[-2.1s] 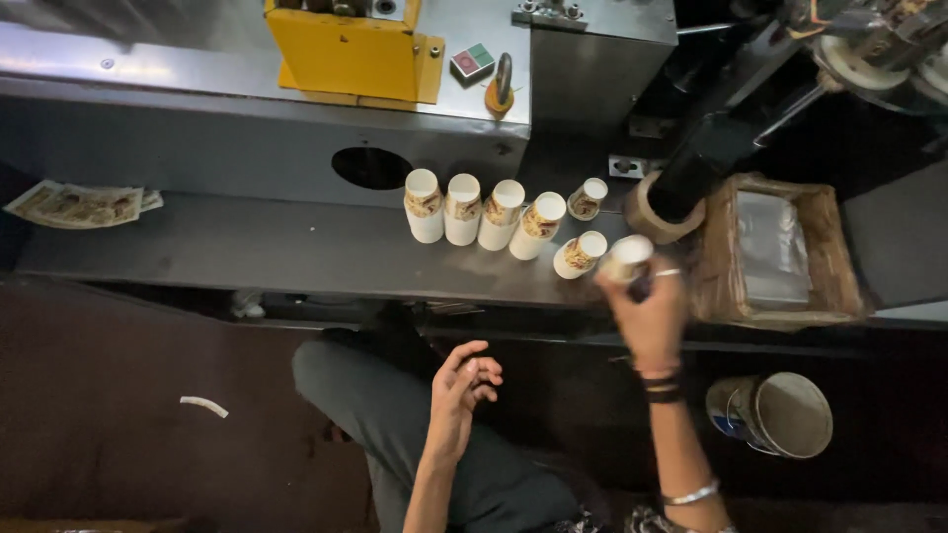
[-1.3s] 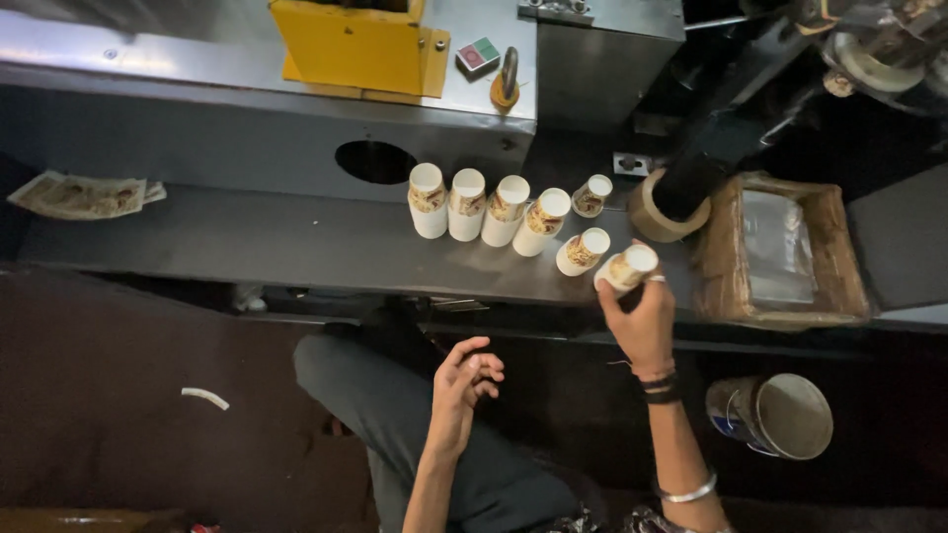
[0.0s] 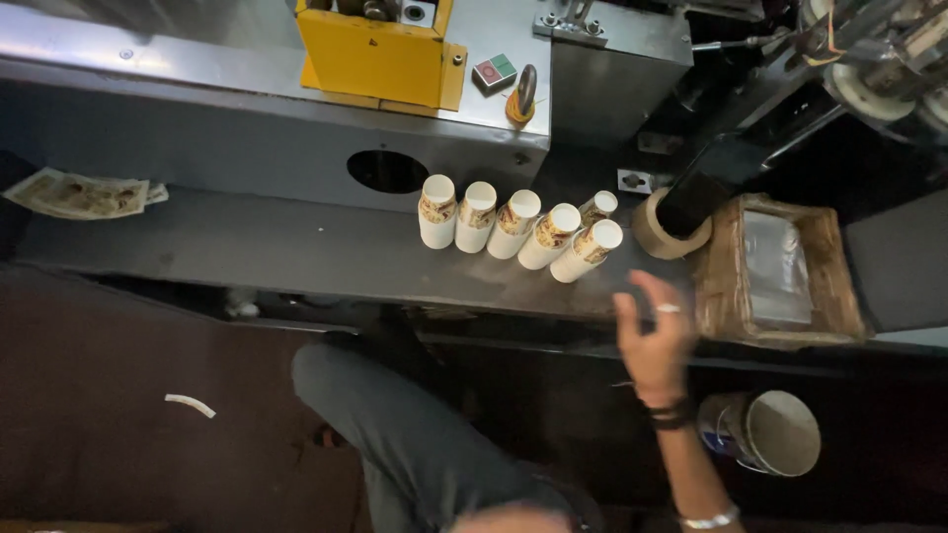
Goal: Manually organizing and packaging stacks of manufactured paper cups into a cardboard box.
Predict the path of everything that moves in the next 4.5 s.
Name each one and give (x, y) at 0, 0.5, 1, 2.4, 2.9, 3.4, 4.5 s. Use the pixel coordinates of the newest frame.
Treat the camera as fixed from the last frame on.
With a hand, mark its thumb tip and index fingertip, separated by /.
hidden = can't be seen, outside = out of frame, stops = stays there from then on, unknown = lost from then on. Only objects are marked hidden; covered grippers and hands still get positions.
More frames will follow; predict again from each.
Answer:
bundle of clear plastic sleeves: (776, 268) (766, 244) (831, 243) (344, 457) (326, 472) hidden (450, 460)
right hand: (625, 293)/(640, 274) (752, 264)/(759, 256) (855, 255)/(844, 263) (407, 510)/(423, 517) unknown

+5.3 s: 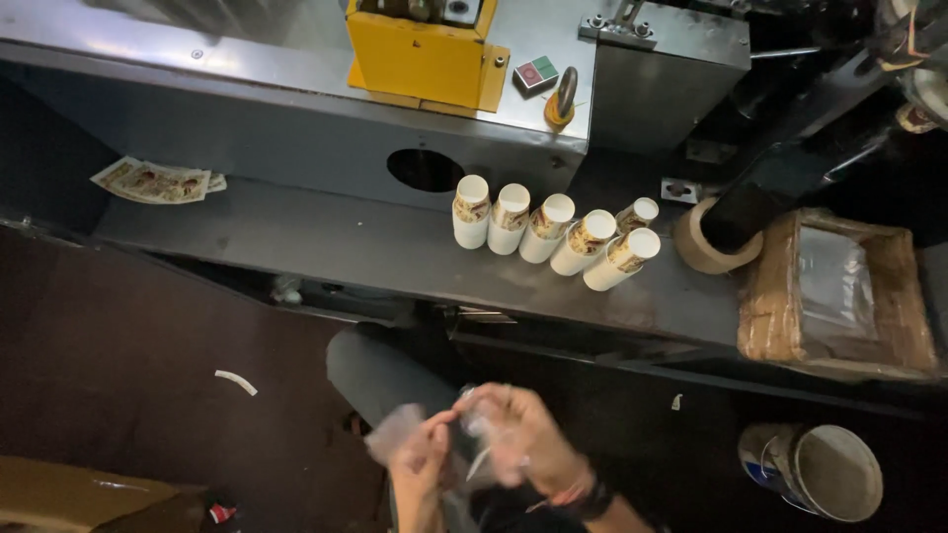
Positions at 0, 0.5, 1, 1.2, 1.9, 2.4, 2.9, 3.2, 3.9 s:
paper cup stack: (622, 259) (622, 259) (622, 259) (622, 259) (612, 305) (541, 385) (456, 480) hidden hidden
bundle of clear plastic sleeves: (403, 440) (396, 445) (480, 486) (517, 491) (560, 381) (433, 453) (438, 452) (442, 452) (451, 451)
clear plastic sleeve: (481, 444) (472, 475) (501, 498) (528, 497) (619, 299) (543, 383) (455, 481) hidden hidden
left hand: (441, 433)/(445, 425) (431, 462)/(438, 463) (485, 485)/(487, 475) (518, 497)/(507, 486) (570, 330)/(576, 321) (462, 488)/(463, 474) unknown
right hand: (488, 426)/(468, 409) (481, 416)/(479, 437) (498, 488)/(510, 499) (544, 509)/(548, 514) (606, 314)/(612, 278) (474, 439)/(466, 459) (438, 482)/(434, 463) (444, 456)/(435, 415) (460, 431)/(456, 429)

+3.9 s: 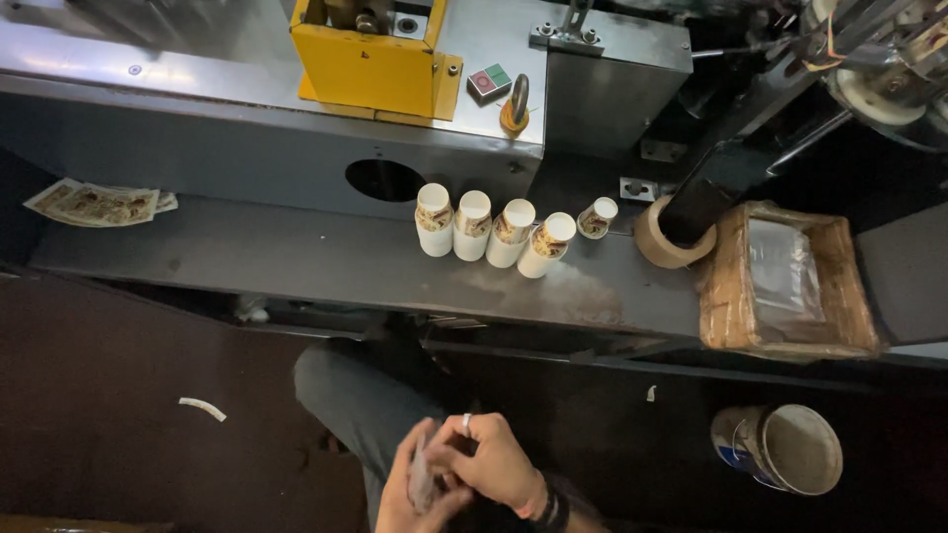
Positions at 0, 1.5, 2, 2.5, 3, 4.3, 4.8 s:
paper cup stack: (547, 244) (547, 244) (547, 244) (555, 251) (492, 419) hidden hidden
bundle of clear plastic sleeves: (424, 474) (395, 455) (490, 502) (534, 322) (458, 346) hidden (414, 466)
clear plastic sleeve: hidden (449, 497) (476, 523) (591, 252) (494, 429) hidden hidden
left hand: (450, 474)/(414, 420) (419, 487)/(430, 478) (479, 503)/(475, 483) (542, 278)/(558, 270) (482, 350)/(498, 359) unknown
right hand: (432, 453)/(427, 451) (459, 426)/(452, 449) (500, 512)/(500, 514) (577, 222)/(576, 210) (516, 354)/(515, 360) (416, 451)/(404, 450) (411, 483)/(426, 479)

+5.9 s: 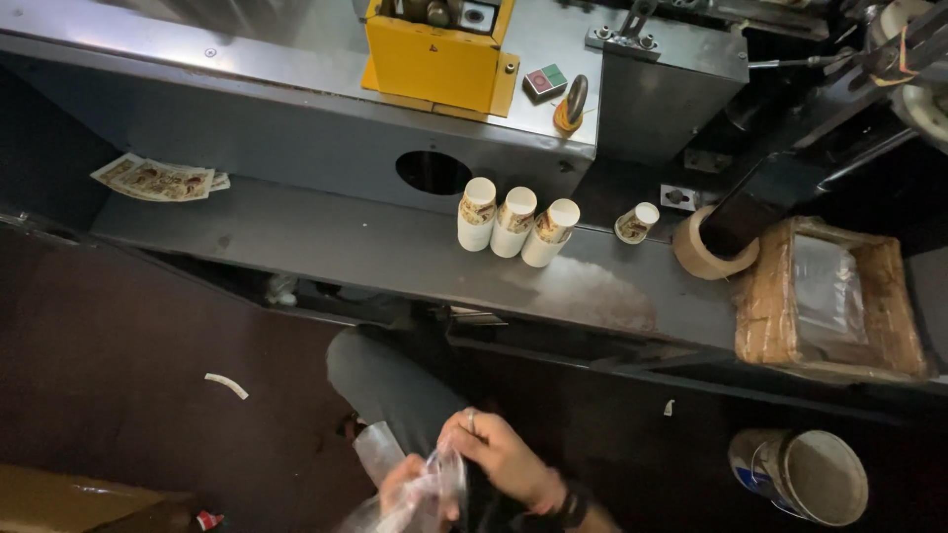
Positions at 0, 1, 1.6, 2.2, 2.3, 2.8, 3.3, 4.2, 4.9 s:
paper cup stack: (550, 232) (550, 232) (553, 299) (462, 468) (444, 501) (426, 510) hidden hidden hidden
bundle of clear plastic sleeves: (382, 456) (462, 384) (504, 364) (418, 433) (413, 459) (377, 481) (396, 476) (441, 465) (401, 423)
clear plastic sleeve: (422, 496) (521, 457) (562, 282) (464, 498) (447, 489) (426, 510) hidden hidden hidden
left hand: (422, 478)/(436, 477) (501, 417)/(509, 427) (518, 313)/(525, 310) (463, 455)/(463, 454) (443, 474)/(448, 465) (418, 500)/(416, 469) unknown
right hand: (457, 430)/(450, 446) (538, 418)/(536, 425) (544, 297)/(543, 278) (455, 509)/(473, 529) (446, 468)/(455, 494) (425, 496)/(415, 457) (425, 448)/(413, 439) (450, 438)/(450, 441) (452, 437)/(432, 417)

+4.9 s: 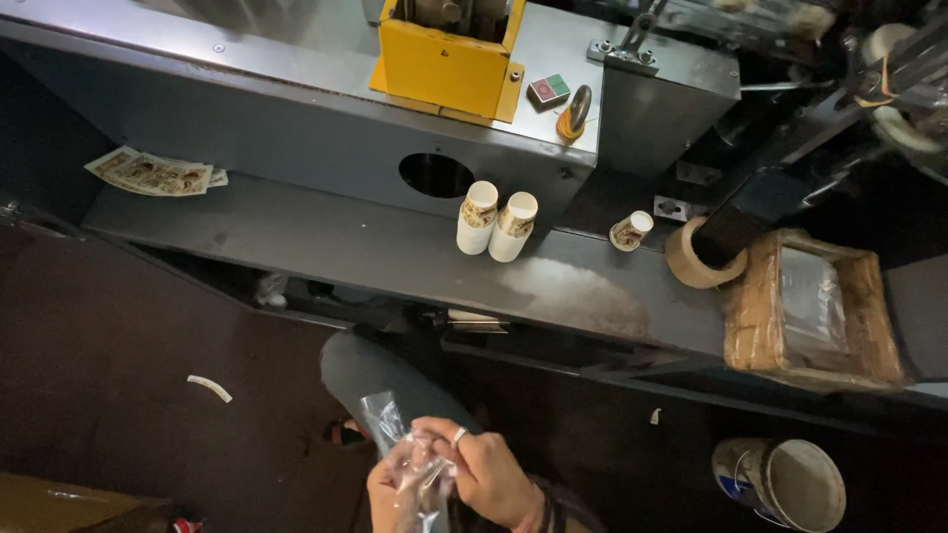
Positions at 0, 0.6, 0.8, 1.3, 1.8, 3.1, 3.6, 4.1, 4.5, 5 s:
paper cup stack: (512, 227) (512, 227) (512, 227) (521, 236) (443, 461) hidden hidden hidden hidden hidden
bundle of clear plastic sleeves: (388, 429) (441, 448) (487, 482) (481, 269) (446, 357) hidden (479, 387) (463, 400) (445, 414) (477, 423)
clear plastic sleeve: (425, 486) (461, 511) (496, 513) (535, 260) (443, 461) hidden hidden hidden hidden hidden
tall paper cup stack: hidden hidden hidden hidden hidden outside outside (738, 268) (490, 430) (528, 353)
left hand: (427, 452)/(434, 440) (454, 481)/(455, 473) (487, 497)/(483, 500) (500, 236)/(509, 235) (486, 385)/(488, 393) unknown
right hand: (441, 443)/(421, 422) (461, 484)/(476, 492) (504, 512)/(499, 511) (526, 213)/(526, 191) (495, 421)/(484, 428) (621, 317)/(617, 297) outside unknown

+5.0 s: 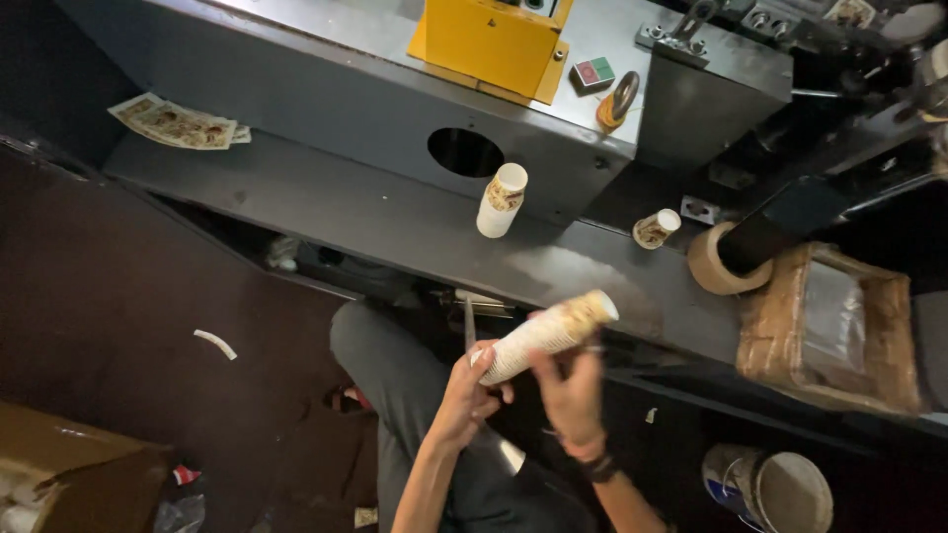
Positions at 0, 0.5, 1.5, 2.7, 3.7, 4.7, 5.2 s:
bundle of clear plastic sleeves: (486, 400) (464, 388) (461, 388) (474, 401) (471, 394) (473, 401) (483, 399)
tall paper cup stack: (545, 336) (595, 258) (536, 204) (535, 209) (537, 214) (551, 257) (551, 257)
short paper cup stack: hidden (486, 343) (481, 345) (659, 258) (662, 215) stops
left hand: (489, 350)/(506, 348) (465, 338)/(492, 332) (460, 337)/(491, 338) (464, 344)/(506, 329) (458, 346)/(492, 346) (470, 348)/(489, 351) (481, 351)/(491, 375)
right hand: (541, 350)/(563, 312) (536, 308)/(555, 272) (539, 206)/(571, 161) (624, 279)/(701, 241) (520, 226)/(559, 195) (560, 282)/(598, 267) (568, 279)/(600, 249)

